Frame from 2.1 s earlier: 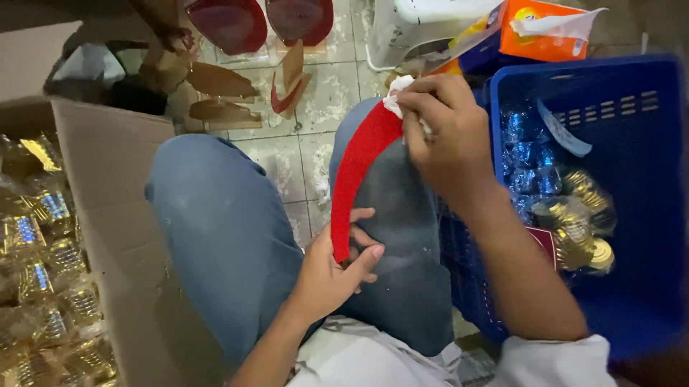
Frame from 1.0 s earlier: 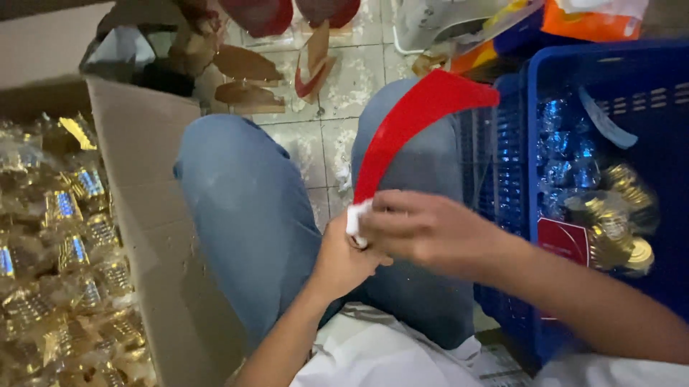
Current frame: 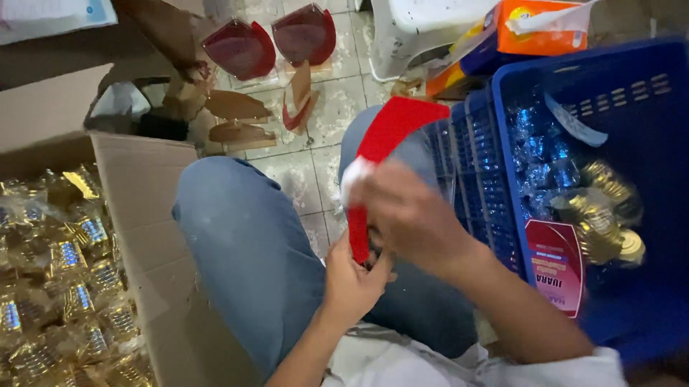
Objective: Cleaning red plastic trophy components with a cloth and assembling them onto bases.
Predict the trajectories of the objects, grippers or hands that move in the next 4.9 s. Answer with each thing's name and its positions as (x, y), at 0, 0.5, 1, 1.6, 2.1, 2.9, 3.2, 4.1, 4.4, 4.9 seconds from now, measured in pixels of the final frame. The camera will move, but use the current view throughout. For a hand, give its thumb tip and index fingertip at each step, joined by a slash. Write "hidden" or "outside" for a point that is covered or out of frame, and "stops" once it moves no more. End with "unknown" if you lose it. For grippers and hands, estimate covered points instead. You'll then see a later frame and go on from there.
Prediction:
red and clear acrylic trophy plate: (385, 161) (388, 167) (389, 175) (387, 170) (386, 163) (387, 177) (386, 180) (383, 181) (379, 179) (383, 174)
crumpled white cloth: (356, 180) (367, 173) (428, 117) (420, 97) (350, 225) (398, 120) (487, 110) (407, 158) (430, 131) (449, 176)
left hand: (395, 251)/(382, 234) (388, 248)/(383, 234) (389, 248)/(379, 214) (388, 246)/(378, 208) (387, 248)/(375, 224) (388, 249)/(380, 212) (387, 250)/(376, 213) (385, 253)/(369, 215) stops
right hand: (373, 201)/(356, 191) (375, 190)/(377, 197) (425, 122)/(424, 114) (419, 107)/(415, 101) (380, 250)/(352, 240) (408, 135)/(395, 123) (496, 116)/(488, 108) (427, 182)/(403, 161) (434, 151)/(426, 139) (443, 181)/(436, 180)

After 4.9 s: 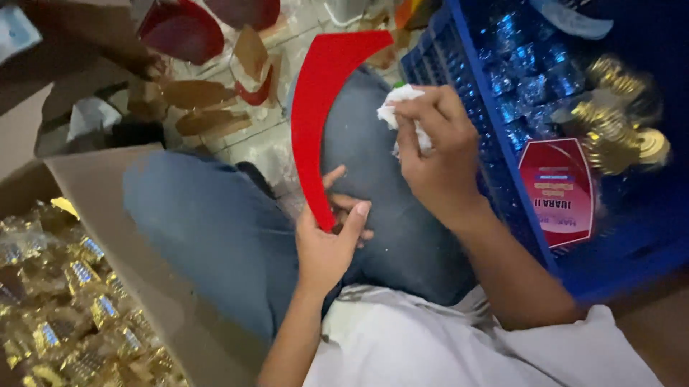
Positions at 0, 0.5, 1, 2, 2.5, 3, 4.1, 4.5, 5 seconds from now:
crumpled white cloth: (403, 111) (389, 120) (362, 208) (348, 209) (347, 189) (340, 136) (340, 156) (339, 225) (351, 191)
left hand: (360, 208)/(336, 173) (313, 72)/(309, 90) (314, 69)/(307, 86) (305, 67)/(308, 81) (303, 70)/(306, 80) (306, 72)/(307, 86) stops
right hand: (399, 118)/(387, 119) (390, 136)/(378, 127) (374, 226)/(359, 213) (353, 241)/(335, 217) (353, 217)/(339, 194) (347, 171)/(333, 148) (366, 173)/(344, 163) (364, 240)/(344, 223) (374, 216)/(357, 203)

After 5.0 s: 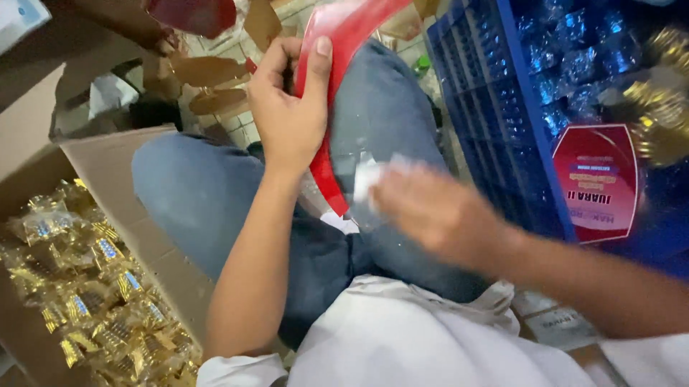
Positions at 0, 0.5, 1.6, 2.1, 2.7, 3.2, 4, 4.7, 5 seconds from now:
crumpled white cloth: (368, 181) (374, 195) (386, 209) (359, 197) (366, 192) (371, 132) (409, 208) (442, 132) (412, 190)
right hand: (393, 207)/(375, 194) (399, 220)/(381, 207) (403, 241)/(381, 213) (370, 234)/(353, 206) (387, 224)/(361, 196) (379, 172)/(364, 151) (416, 229)/(396, 219) (436, 170)/(421, 154) (415, 217)/(400, 199)

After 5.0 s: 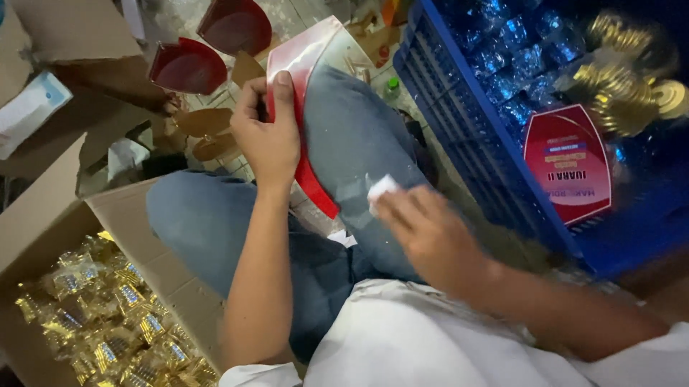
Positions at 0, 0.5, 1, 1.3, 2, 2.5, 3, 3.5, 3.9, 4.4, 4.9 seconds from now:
crumpled white cloth: (382, 191) (363, 85) (369, 171) (353, 102) (356, 205) (359, 191) (334, 98) (351, 120) (338, 181) (344, 69) (368, 222)
right hand: (389, 216)/(372, 201) (377, 123)/(354, 99) (389, 191)/(364, 183) (362, 131)/(346, 122) (375, 230)/(354, 209) (379, 216)/(359, 200) (363, 136)/(331, 112) (390, 151)/(349, 137) (368, 208)/(340, 195) (378, 98)/(339, 81) (398, 244)/(367, 225)

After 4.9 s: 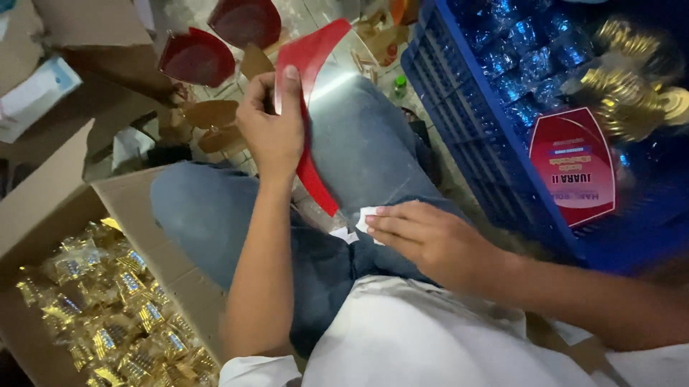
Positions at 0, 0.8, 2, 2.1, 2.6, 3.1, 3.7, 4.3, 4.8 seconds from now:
red and clear acrylic trophy plate: (336, 116) (340, 114) (310, 105) (286, 111) (324, 171) (315, 122) (302, 146) (323, 170) (324, 163)
crumpled white cloth: (368, 220) (344, 167) (406, 194) (452, 170) (420, 209) (396, 209) (435, 116) (296, 80) (330, 183)
left hand: (289, 72)/(293, 85) (292, 74)/(294, 82) (251, 66)/(254, 78) (239, 91)/(229, 106) (301, 198)/(335, 221) (211, 166)/(267, 126) (243, 159)/(280, 139) (276, 170)/(309, 165) (278, 171)/(312, 169)
right hand: (396, 244)/(367, 223) (379, 193)/(344, 172) (439, 188)/(412, 208) (470, 154)/(442, 176) (428, 138)/(348, 148) (386, 163)/(346, 132) (466, 97)/(434, 78) (318, 99)/(290, 95) (352, 185)/(332, 187)

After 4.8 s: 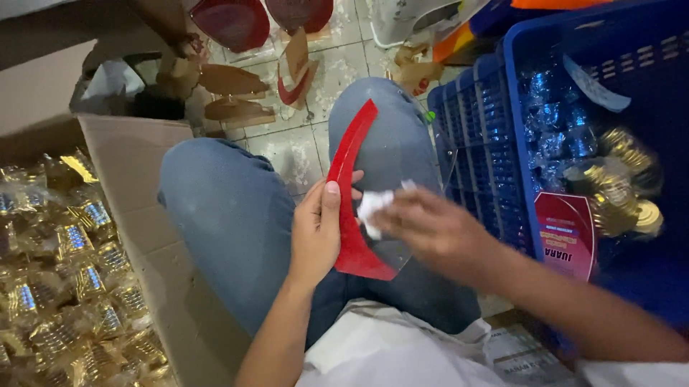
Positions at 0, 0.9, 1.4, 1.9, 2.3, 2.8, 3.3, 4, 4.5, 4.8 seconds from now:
red and clear acrylic trophy plate: (377, 188) (379, 188) (379, 188) (378, 185) (378, 188) (377, 186) (376, 185) (373, 182) (376, 177) (371, 173)
crumpled white cloth: (375, 209) (379, 80) (392, 77) (403, 241) (432, 126) (430, 135) (384, 92) (406, 103) (424, 168) (406, 165)
left hand: (330, 183)/(358, 188) (339, 188)/(357, 171) (339, 188)/(357, 171) (339, 186)/(358, 171) (334, 182)/(357, 170) (335, 184)/(358, 170) (341, 187)/(356, 170) (332, 184)/(357, 174) (335, 184)/(356, 167) (341, 186)/(351, 166)
right hand: (398, 217)/(376, 214) (393, 119)/(368, 96) (405, 114)/(382, 92) (416, 260)/(396, 249) (438, 156)/(416, 135) (433, 163)/(413, 146) (399, 133)/(376, 112) (414, 141)/(389, 124) (430, 190)/(412, 181) (414, 196)/(399, 169)

